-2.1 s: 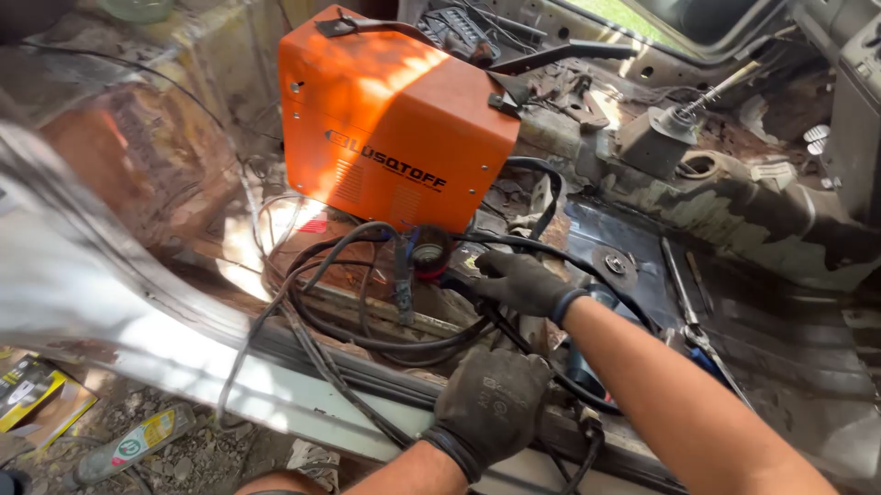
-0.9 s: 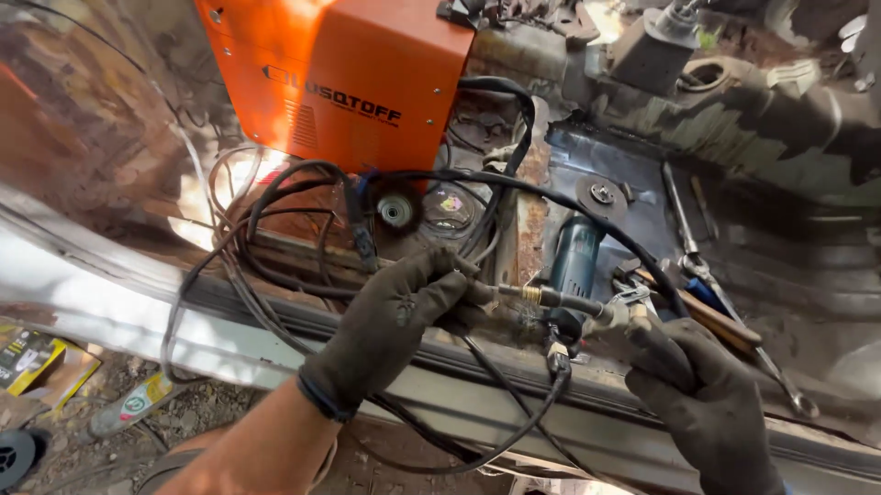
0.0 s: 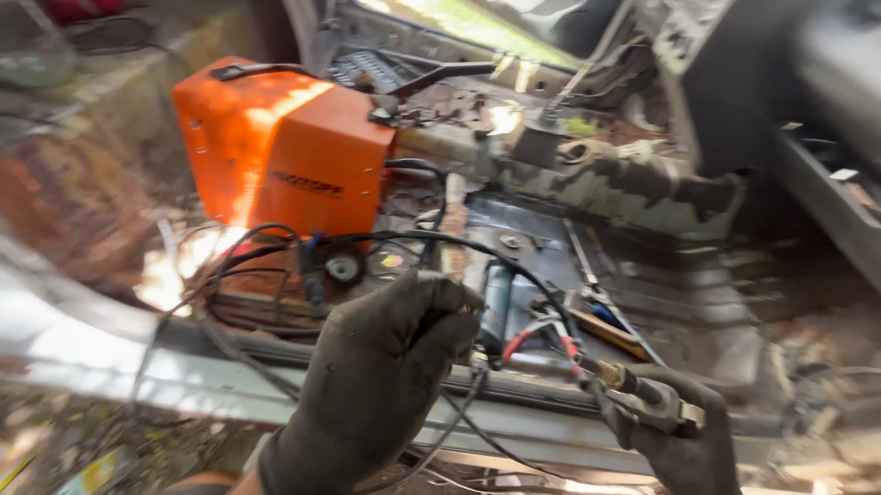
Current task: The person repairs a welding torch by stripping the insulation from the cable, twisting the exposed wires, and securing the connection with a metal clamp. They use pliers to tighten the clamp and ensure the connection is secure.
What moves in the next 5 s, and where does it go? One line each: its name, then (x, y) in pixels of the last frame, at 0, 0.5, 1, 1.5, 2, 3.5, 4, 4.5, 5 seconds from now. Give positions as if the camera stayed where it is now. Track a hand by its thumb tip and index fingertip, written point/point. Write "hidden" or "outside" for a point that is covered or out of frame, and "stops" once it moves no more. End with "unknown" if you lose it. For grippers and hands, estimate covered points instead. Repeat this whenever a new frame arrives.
welding torch with black cable: (652, 399) (674, 450) (615, 447) (602, 443) (597, 443) (577, 437) stops
small copper contact tip: (455, 335) (475, 344) (422, 319) (423, 328) stops
left hand: (467, 317)/(477, 315) (462, 348)/(469, 332) (424, 316)/(414, 303) (432, 327)/(421, 307) (422, 326)/(415, 312) (419, 323)/(421, 313) stops
right hand: (619, 426)/(609, 384) (639, 453)/(608, 427) (601, 462)/(587, 425) (581, 451)/(572, 420) (582, 473)/(566, 421) (561, 474)/(555, 411) stops

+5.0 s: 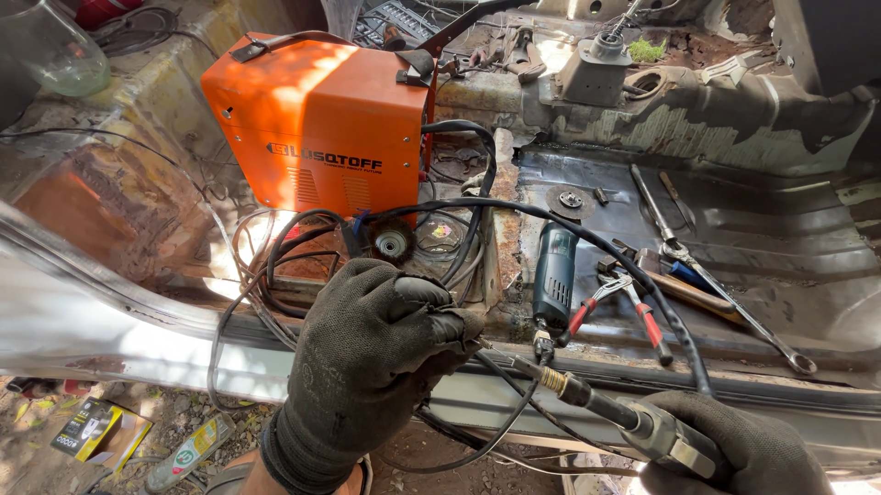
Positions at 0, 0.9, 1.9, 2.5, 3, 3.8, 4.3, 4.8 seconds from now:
welding torch with black cable: (661, 432) (659, 431) (658, 428) (659, 427) (658, 427) (644, 388) (581, 378) (563, 374)
left hand: (484, 333)/(482, 322) (482, 334)/(480, 324) (484, 331)/(477, 330) (484, 331)/(478, 329) (483, 333)/(474, 328) (398, 265)/(386, 247) (356, 247)/(357, 240) (278, 197)/(284, 200)
right hand: (645, 471)/(639, 401) (645, 471)/(640, 400) (645, 467)/(647, 395) (647, 469)/(646, 395) (645, 472)/(646, 398) (635, 428)/(636, 361) (581, 413)/(580, 357) (524, 354)/(527, 295)

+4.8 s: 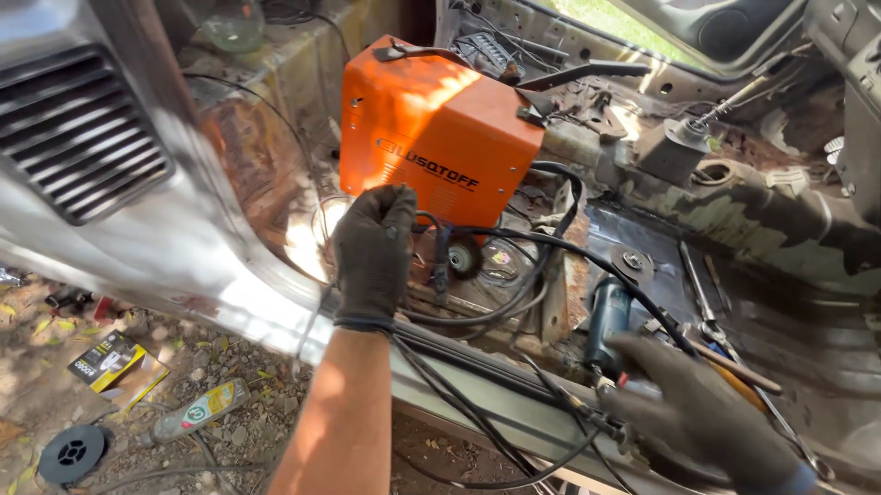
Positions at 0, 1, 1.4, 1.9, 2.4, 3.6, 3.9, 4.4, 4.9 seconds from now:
metal ground clamp: (439, 275) (439, 275) (439, 275) (439, 275) (461, 256) (521, 240) (486, 251) (483, 245) (493, 207)
safety glasses with blue arms: (443, 231) (421, 151) (472, 74) (480, 98) stops
left hand: (412, 195)/(413, 199) (388, 171)/(396, 178) (387, 171)/(402, 182) (373, 165)/(387, 175) (400, 174)/(407, 179) (493, 268)/(478, 246) (502, 262)/(495, 238) (496, 246)/(491, 232) (489, 249)/(484, 228)
right hand: (601, 397)/(605, 342) (434, 162)/(443, 165) (507, 43)/(507, 57) (467, 199)/(468, 201) (444, 227)/(462, 225) (451, 193)/(474, 197) (453, 178)/(473, 187) (451, 168)/(465, 170) (471, 202)/(465, 201)

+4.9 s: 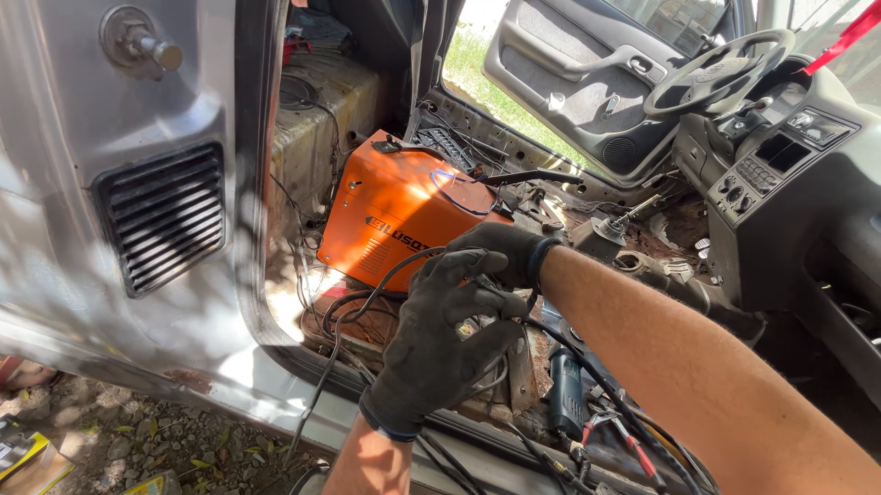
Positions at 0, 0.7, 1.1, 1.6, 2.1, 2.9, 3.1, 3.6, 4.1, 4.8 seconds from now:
metal ground clamp: (487, 286) (479, 281) (478, 281) (487, 269) (480, 272) (473, 268) (477, 270) (477, 266) (538, 349) (571, 408)
left hand: (519, 324)/(519, 308) (521, 320)/(522, 304) (491, 299)/(486, 290) (471, 289)/(467, 273) (483, 311)/(484, 295) (479, 305)/(477, 311) (481, 306)/(483, 289) (495, 317)/(492, 294) (520, 385)/(506, 267) (495, 388)/(519, 321)
right hand: (462, 280)/(458, 279) (452, 275)/(427, 274) (452, 288)/(433, 269) (448, 238)/(444, 249) (441, 228)/(431, 241) (438, 222)/(428, 251) (437, 223)/(427, 245) (441, 226)/(433, 241) (465, 295)/(470, 296) (598, 413)/(592, 420)

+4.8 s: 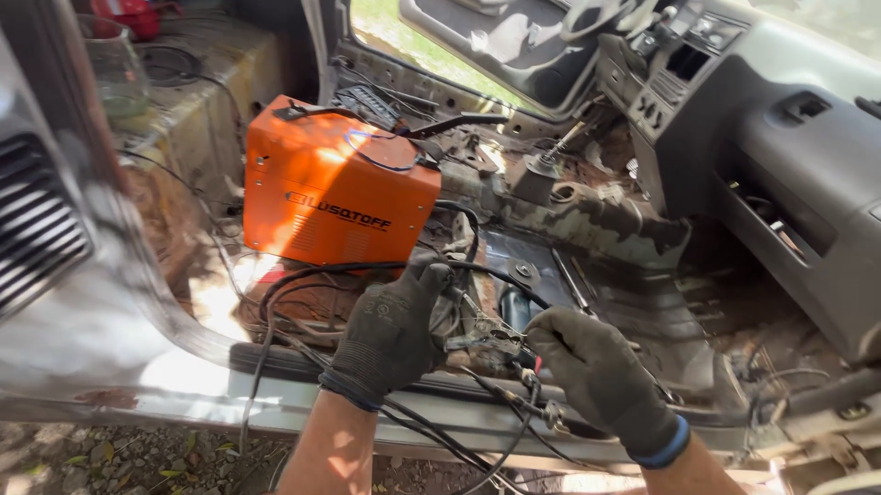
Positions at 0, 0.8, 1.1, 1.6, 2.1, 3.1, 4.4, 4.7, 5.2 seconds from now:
welding torch with black cable: (555, 414) (555, 414) (555, 414) (555, 414) (555, 414) (620, 351) (633, 365) stops
metal ground clamp: (482, 341) (493, 341) (496, 354) (508, 365) (498, 357) (457, 310) (473, 329) stops
small copper contact tip: hidden hidden hidden hidden hidden (490, 312) (509, 339) stops
left hand: (439, 336)/(449, 268) (464, 352)/(469, 305) (466, 365)/(471, 321) (463, 370)/(471, 326) (446, 364)/(458, 321) (414, 324)/(426, 265) (455, 330)/(461, 284) stops
right hand: (532, 338)/(528, 346) (497, 492)/(485, 448) (507, 389)/(511, 383) (501, 394)/(500, 423) (499, 473)/outside (589, 382)/(588, 347) (601, 419)/(603, 383) (599, 414)/(602, 384) (596, 412)/(600, 385)

